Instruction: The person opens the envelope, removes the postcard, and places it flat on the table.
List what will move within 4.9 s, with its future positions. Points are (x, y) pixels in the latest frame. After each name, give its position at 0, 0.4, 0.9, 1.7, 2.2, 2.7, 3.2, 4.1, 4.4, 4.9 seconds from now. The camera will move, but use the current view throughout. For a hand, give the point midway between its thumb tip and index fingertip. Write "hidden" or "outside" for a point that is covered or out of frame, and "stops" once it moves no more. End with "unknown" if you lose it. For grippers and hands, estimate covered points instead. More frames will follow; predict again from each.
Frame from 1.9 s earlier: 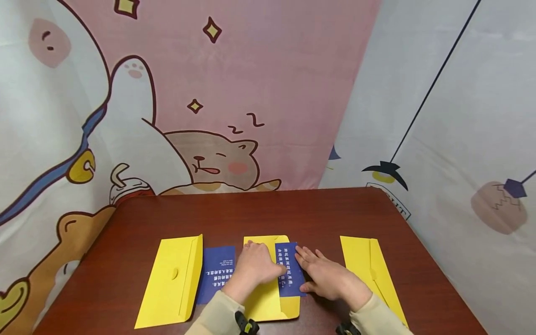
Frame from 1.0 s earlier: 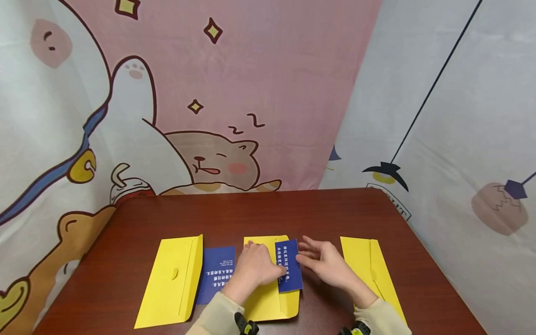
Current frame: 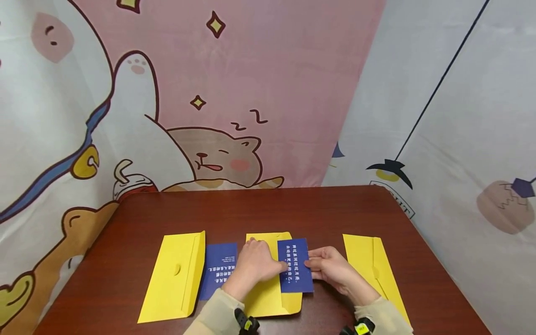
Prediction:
blue postcard with white text: (295, 265) (301, 266) (308, 266) (316, 267) (323, 265) (329, 265) (324, 270) (316, 262) stops
left hand: (282, 259) (282, 261) (282, 261) (281, 261) (282, 263) (281, 260) (282, 262) (283, 261) (309, 247) (368, 272)
right hand: (307, 260) (313, 260) (319, 260) (324, 260) (332, 258) (337, 260) (334, 267) (358, 263) (379, 263) (379, 268)

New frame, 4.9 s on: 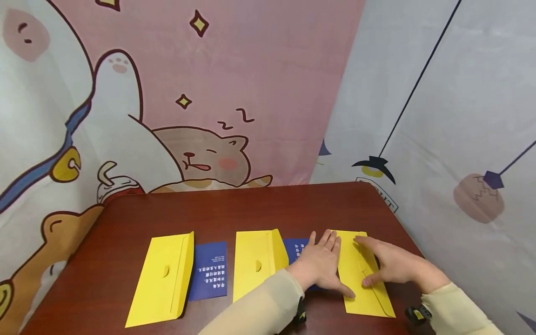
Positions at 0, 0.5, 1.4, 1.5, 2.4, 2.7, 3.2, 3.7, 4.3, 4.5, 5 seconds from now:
right hand: (364, 261) (360, 265) (365, 263) (366, 263) (383, 266) (381, 267) (381, 268) (383, 268) (380, 265) (380, 265) (373, 263)

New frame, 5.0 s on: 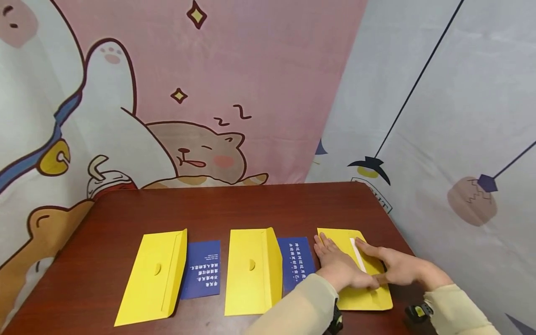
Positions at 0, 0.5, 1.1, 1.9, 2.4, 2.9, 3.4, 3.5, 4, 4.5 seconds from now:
white postcard: (360, 261) (359, 260) (359, 260) (360, 262) (361, 264) (364, 266) (367, 267) stops
right hand: (366, 263) (364, 268) (365, 270) (366, 271) (366, 271) (371, 273) (379, 273) (379, 273) (382, 273) (384, 249)

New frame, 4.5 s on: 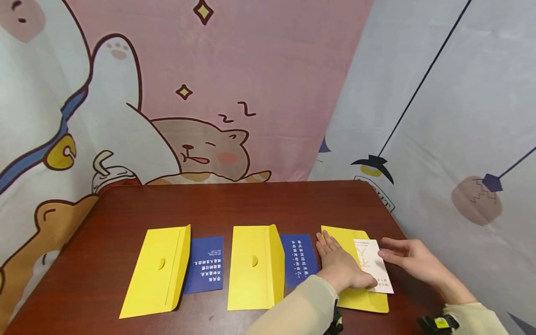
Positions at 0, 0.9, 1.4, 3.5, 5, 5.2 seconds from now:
white postcard: (373, 265) (373, 265) (379, 265) (406, 267) (397, 270) (397, 270)
right hand: (387, 247) (385, 258) (395, 258) (422, 257) (410, 261) (408, 261)

